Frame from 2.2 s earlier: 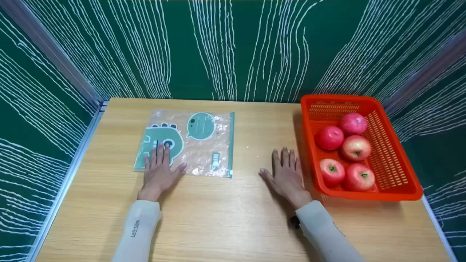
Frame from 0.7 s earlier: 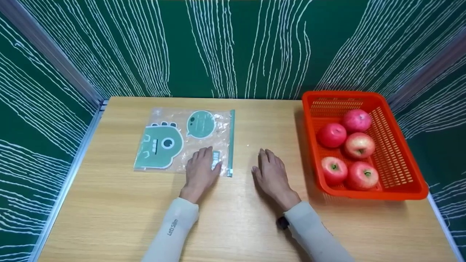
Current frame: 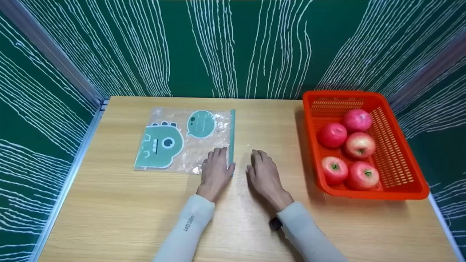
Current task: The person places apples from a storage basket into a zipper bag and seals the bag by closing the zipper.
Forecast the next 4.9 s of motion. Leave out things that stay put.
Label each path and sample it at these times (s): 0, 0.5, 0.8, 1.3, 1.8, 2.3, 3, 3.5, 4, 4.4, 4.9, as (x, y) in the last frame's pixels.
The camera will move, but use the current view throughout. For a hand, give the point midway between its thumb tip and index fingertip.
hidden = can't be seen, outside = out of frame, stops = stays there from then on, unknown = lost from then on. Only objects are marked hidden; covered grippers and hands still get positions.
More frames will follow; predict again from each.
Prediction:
clear zipper bag with green dinosaur print: (188, 141) (188, 141) (188, 141) (188, 141) (190, 141) (195, 142) (198, 141) (199, 141) (203, 136) stops
left hand: (239, 154) (240, 157) (240, 156) (239, 157) (238, 157) (240, 161) (243, 163) (242, 157) (236, 153) stops
right hand: (260, 156) (256, 158) (254, 159) (253, 159) (248, 157) (246, 158) (247, 160) (248, 161) (251, 162) (254, 160) (256, 152)

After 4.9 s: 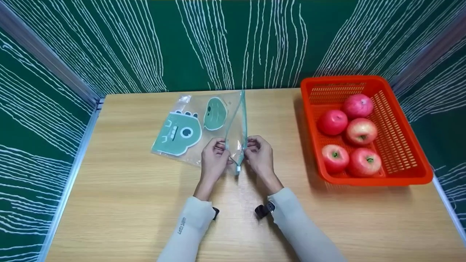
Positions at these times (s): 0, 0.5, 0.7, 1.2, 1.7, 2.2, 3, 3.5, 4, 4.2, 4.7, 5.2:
clear zipper bag with green dinosaur print: (203, 130) (204, 131) (204, 132) (208, 132) (211, 133) stops
left hand: (237, 145) (232, 141) (232, 139) (239, 141) (245, 142) (247, 141) (247, 141) (247, 142) stops
right hand: (255, 144) (257, 145) (258, 146) (263, 146) (266, 145) (269, 145) (287, 140) (303, 144) (316, 144) (324, 143) (341, 144) (346, 148)

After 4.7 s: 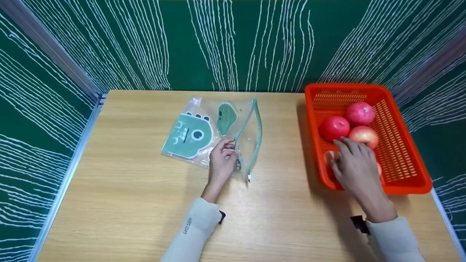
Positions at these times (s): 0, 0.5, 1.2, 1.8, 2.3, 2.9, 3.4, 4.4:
red-yellow apple: (332, 162) (332, 162) (332, 162) (335, 164) (335, 164) (335, 163) (336, 160) (337, 146)
right hand: (343, 150) (347, 155) (345, 160) (341, 163) (340, 163) (340, 163) (345, 159) (349, 148)

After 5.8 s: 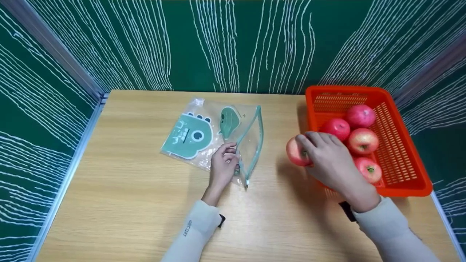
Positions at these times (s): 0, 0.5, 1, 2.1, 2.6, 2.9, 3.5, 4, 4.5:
red-yellow apple: (300, 151) (287, 156) (274, 156) (253, 151) (251, 150) (248, 150) (242, 151) (239, 147) (240, 146)
right hand: (309, 151) (296, 157) (283, 157) (262, 151) (259, 149) (256, 148) (252, 149) (253, 148) (276, 150)

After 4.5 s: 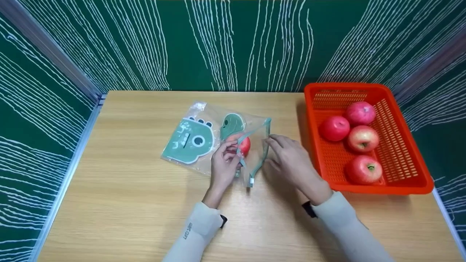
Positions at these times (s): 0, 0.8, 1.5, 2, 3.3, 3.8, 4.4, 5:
red apple: (364, 170) (364, 170) (364, 170) (364, 170) (358, 171) (359, 166) (352, 153) (341, 150)
right hand: (275, 149) (325, 147) (358, 154) (370, 158) (366, 165) (368, 163) (363, 153) (352, 149)

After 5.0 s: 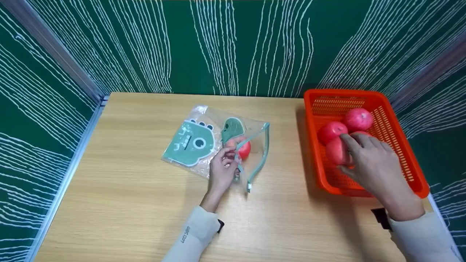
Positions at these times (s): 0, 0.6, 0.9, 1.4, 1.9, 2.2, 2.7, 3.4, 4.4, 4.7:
red apple: (340, 151) (319, 152) (306, 154) (287, 158) (271, 159) (267, 158) (257, 159) (253, 159) (249, 160) (248, 160)
right hand: (350, 153) (328, 155) (315, 156) (296, 161) (280, 161) (275, 159) (267, 158) (261, 158) (257, 156) (255, 156)

